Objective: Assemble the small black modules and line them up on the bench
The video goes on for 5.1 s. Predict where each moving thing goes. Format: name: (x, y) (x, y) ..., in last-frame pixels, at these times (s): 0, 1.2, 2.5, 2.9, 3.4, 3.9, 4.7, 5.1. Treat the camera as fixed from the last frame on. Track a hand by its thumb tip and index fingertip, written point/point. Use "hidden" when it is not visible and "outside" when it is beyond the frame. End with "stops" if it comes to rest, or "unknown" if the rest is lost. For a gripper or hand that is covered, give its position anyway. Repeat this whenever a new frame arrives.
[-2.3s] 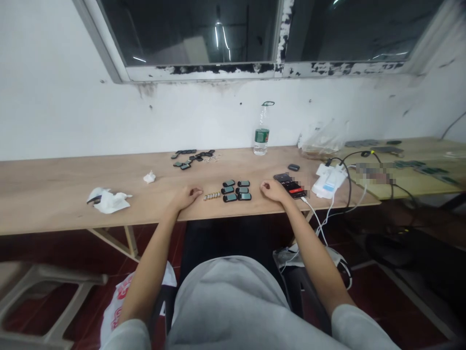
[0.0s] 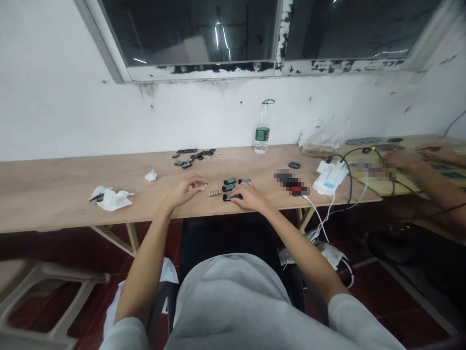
small black module: (231, 196) (231, 185) (231, 193) stops
small black module: (244, 194) (244, 194) (244, 194) (244, 194) (245, 194) (244, 194) (236, 188) (233, 189)
tiny silver metal piece: (206, 185) (223, 185) hidden hidden hidden hidden hidden hidden
tiny silver metal piece: (210, 193) hidden hidden hidden hidden (210, 193) (225, 186) hidden
left hand: (206, 188)/(207, 185) (224, 188)/(228, 187) (229, 198)/(232, 192) (230, 197)/(232, 196) (217, 196)/(215, 191) (213, 197)/(211, 194) (228, 190)/(230, 187) (229, 190)/(231, 186)
right hand: (232, 200)/(230, 199) (233, 182)/(232, 182) (232, 190)/(234, 190) (244, 195)/(241, 195) (249, 194)/(248, 193) (248, 195)/(249, 195) (237, 186)/(239, 185) (233, 187)/(235, 185)

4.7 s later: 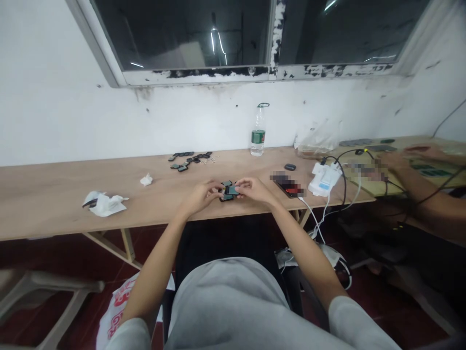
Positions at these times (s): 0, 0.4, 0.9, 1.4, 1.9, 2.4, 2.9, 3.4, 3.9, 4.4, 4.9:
small black module: (232, 191) (228, 192) (227, 191) (227, 193) (239, 190) (240, 196) stops
small black module: (238, 190) (238, 190) (238, 190) (238, 190) (238, 190) (238, 190) (240, 189) (245, 187) (248, 186) (249, 187) (243, 185)
left hand: (224, 193)/(226, 190) (225, 193)/(227, 189) (223, 192)/(224, 193) (226, 199)/(223, 194) (223, 193)/(224, 189) (216, 191)/(217, 190) (212, 194)/(215, 193) (210, 194)/(214, 195) (212, 195)/(212, 194) (210, 199)/(210, 197) (216, 193)/(214, 192)
right hand: (233, 189)/(235, 188) (229, 190)/(231, 188) (228, 189)/(230, 187) (228, 193)/(227, 191) (241, 189)/(242, 187) (243, 194)/(243, 194) (248, 189)/(244, 190) (247, 189)/(247, 187) (248, 190)/(249, 190) (250, 191)/(249, 188) (242, 185)/(242, 182)

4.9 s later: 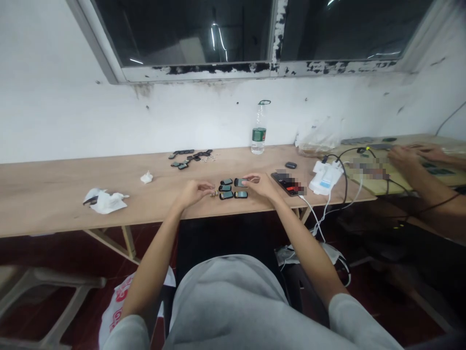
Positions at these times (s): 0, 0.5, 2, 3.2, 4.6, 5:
tiny silver metal piece: (213, 188) (223, 188) hidden hidden hidden hidden
left hand: (216, 191)/(215, 190) (228, 189)/(229, 187) (229, 202)/(232, 200) (214, 195)/(215, 195) (213, 191)/(212, 191) (220, 189)/(220, 186)
right hand: (242, 183)/(243, 180) (234, 182)/(233, 180) (245, 186)/(243, 186) (247, 181)/(242, 184) (245, 182)/(247, 179) (238, 182)/(240, 176)

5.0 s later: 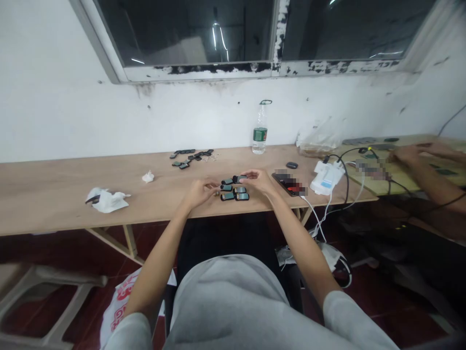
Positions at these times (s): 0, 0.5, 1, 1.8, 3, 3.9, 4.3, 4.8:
tiny silver metal piece: (218, 186) (226, 181) hidden hidden hidden hidden hidden hidden
left hand: (222, 188)/(221, 186) (229, 188)/(231, 181) (227, 187)/(229, 180) (225, 183)/(228, 180) (219, 193)/(219, 191) stops
right hand: (239, 181)/(241, 176) (236, 178)/(239, 174) (235, 177)/(236, 172) (232, 178)/(233, 176) (249, 181)/(247, 179) (230, 189)/(227, 192) (229, 189)/(229, 191) (229, 187)/(226, 184)

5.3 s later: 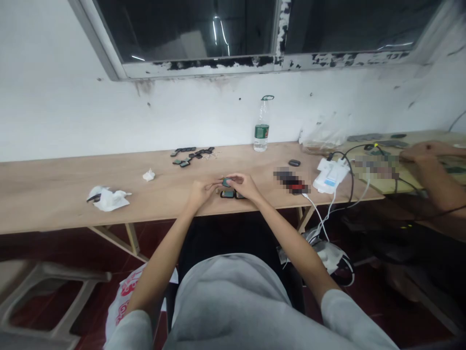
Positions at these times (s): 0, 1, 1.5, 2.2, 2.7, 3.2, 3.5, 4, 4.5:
small black module: (228, 180) (228, 180) (228, 180) (228, 180) (228, 180) (227, 179) (228, 181) (232, 164) (230, 170)
tiny silver metal piece: hidden hidden hidden hidden hidden (216, 192) (215, 192) (224, 167) hidden
left hand: (221, 184)/(224, 183) (219, 184)/(223, 181) (223, 189)/(222, 184) (225, 186)/(226, 183) (224, 187)/(226, 184) (219, 193)/(218, 193) (216, 193)/(216, 192) (227, 167)/(226, 166) (227, 169)/(229, 169)
right hand: (226, 182)/(224, 179) (226, 180)/(225, 178) (226, 185)/(223, 182) (236, 174)/(235, 171) (237, 176)/(232, 177) (225, 182)/(222, 182) (228, 183)/(229, 182) (231, 166)/(234, 165) (229, 167)/(231, 170)

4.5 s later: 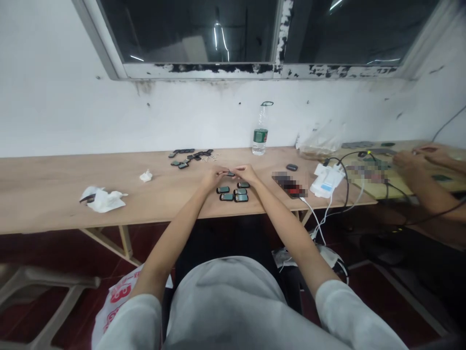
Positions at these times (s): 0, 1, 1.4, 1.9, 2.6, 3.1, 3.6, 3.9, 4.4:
small black module: (229, 173) (231, 174) (231, 173) (230, 176) (229, 173) (228, 175) (227, 181) stops
left hand: (226, 172)/(229, 171) (219, 170)/(220, 173) (218, 185)/(216, 181) (217, 182)/(217, 181) (225, 174)/(225, 173) (226, 176)/(226, 176) (226, 184)/(224, 181) (225, 184)/(226, 183) (224, 183)/(225, 176)
right hand: (228, 170)/(230, 173) (231, 172)/(232, 173) (231, 171)/(233, 172) (229, 173)/(231, 174) (229, 172)/(230, 172) (228, 174)/(228, 174) (227, 180)/(226, 181) (227, 181)/(229, 185) (229, 178)/(229, 180)

